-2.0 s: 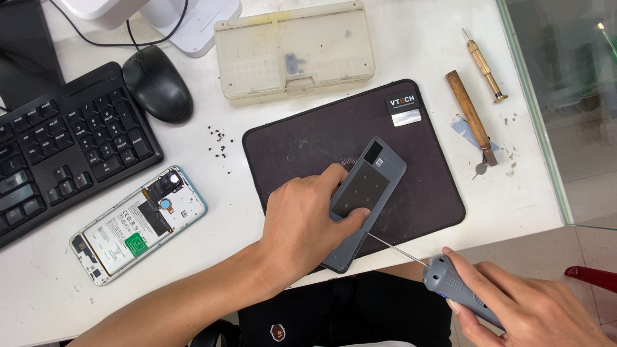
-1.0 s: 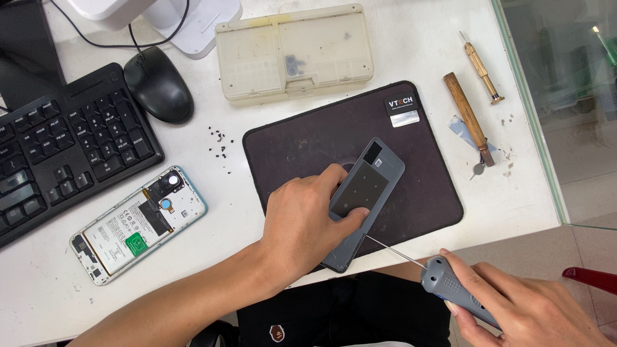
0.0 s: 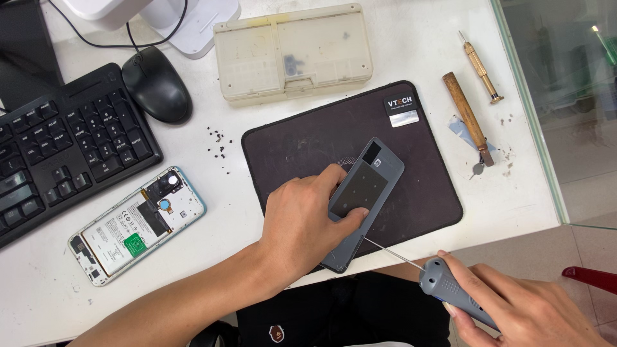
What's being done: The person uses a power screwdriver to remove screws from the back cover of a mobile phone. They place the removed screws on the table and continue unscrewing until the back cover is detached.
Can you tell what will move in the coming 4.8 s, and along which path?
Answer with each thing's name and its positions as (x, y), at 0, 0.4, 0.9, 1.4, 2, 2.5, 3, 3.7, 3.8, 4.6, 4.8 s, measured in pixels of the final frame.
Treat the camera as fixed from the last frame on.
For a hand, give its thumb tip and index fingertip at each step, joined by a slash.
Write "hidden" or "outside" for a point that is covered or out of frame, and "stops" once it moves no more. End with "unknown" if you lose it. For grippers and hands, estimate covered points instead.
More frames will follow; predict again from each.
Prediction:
left hand: (359, 212)/(345, 195) (359, 212)/(345, 192) (359, 211)/(345, 193) (359, 212)/(345, 196) (359, 212)/(345, 194) (359, 212)/(346, 192) (359, 211)/(346, 191) (359, 210)/(346, 192) (360, 210)/(347, 192) (359, 210)/(345, 192) (372, 197)/(350, 141)
right hand: (462, 317)/(451, 260) (462, 318)/(451, 262) (461, 318)/(452, 261) (460, 317)/(450, 259) (462, 314)/(451, 258) (460, 314)/(449, 259) (460, 312)/(450, 257) (462, 308)/(454, 254) (461, 311)/(452, 256) (464, 305)/(455, 250) (460, 301)/(458, 247)

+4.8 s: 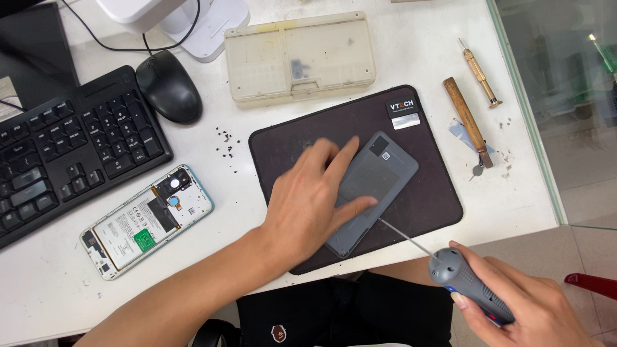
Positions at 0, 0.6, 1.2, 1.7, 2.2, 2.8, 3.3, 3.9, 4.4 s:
gray power screwdriver: (463, 281) (428, 320) (425, 312) (441, 297) (444, 300) (475, 287) (464, 282) (463, 287) (464, 287)
gray phone back cover: (364, 194) (375, 210) (375, 210) (375, 210) (375, 210) (374, 200) (374, 192) stops
left hand: (373, 196)/(352, 142) (407, 271)/(415, 270) (220, 178)/(222, 181) (219, 157)/(212, 159) (204, 153)/(211, 134) (376, 227)/(339, 204) (371, 220)/(346, 209) stops
right hand: (462, 302)/(459, 248) (453, 329)/(410, 295) (445, 326)/(416, 294) (455, 306)/(432, 273) (456, 316)/(436, 279) (480, 307)/(476, 253) (474, 308)/(462, 254) (475, 315)/(460, 257) (476, 316)/(461, 257)

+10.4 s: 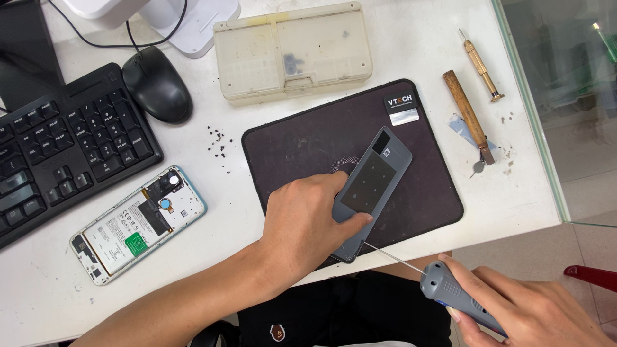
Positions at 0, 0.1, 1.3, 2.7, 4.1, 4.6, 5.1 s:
gray power screwdriver: (453, 293) (455, 291) (475, 277) (425, 307) (460, 275) (458, 278) (457, 282)
gray phone back cover: (363, 193) (364, 192) (363, 188) (368, 196) (367, 181) (363, 178) (361, 178)
left hand: (366, 220)/(339, 215) (365, 220)/(338, 215) (374, 211)/(339, 138) (218, 173)/(217, 154) (367, 213)/(334, 201) stops
right hand: (467, 321)/(457, 263) (467, 319)/(457, 262) (480, 297)/(481, 250) (441, 321)/(416, 285) (474, 300)/(454, 245) (474, 306)/(456, 252) (474, 311)/(455, 254)

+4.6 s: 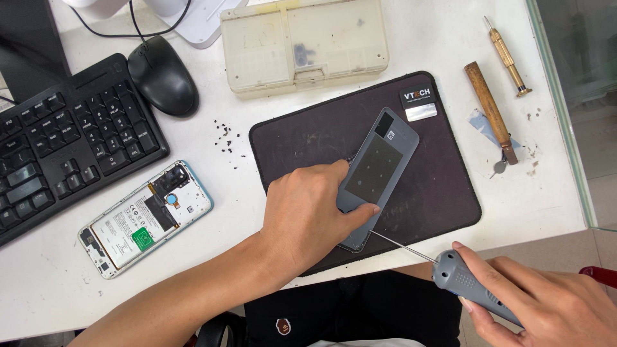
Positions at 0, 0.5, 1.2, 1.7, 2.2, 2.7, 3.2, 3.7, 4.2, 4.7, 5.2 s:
gray power screwdriver: (466, 280) (464, 284) (462, 283) (462, 286) (461, 287) (461, 291) stops
right hand: (481, 310)/(464, 254) (480, 314)/(463, 256) (476, 312)/(461, 255) (476, 315)/(461, 257) (478, 316)/(460, 257) (477, 319)/(461, 260) (476, 323)/(461, 264) (476, 324)/(460, 264) (476, 323)/(461, 264) (480, 320)/(464, 261) (476, 325)/(461, 264)

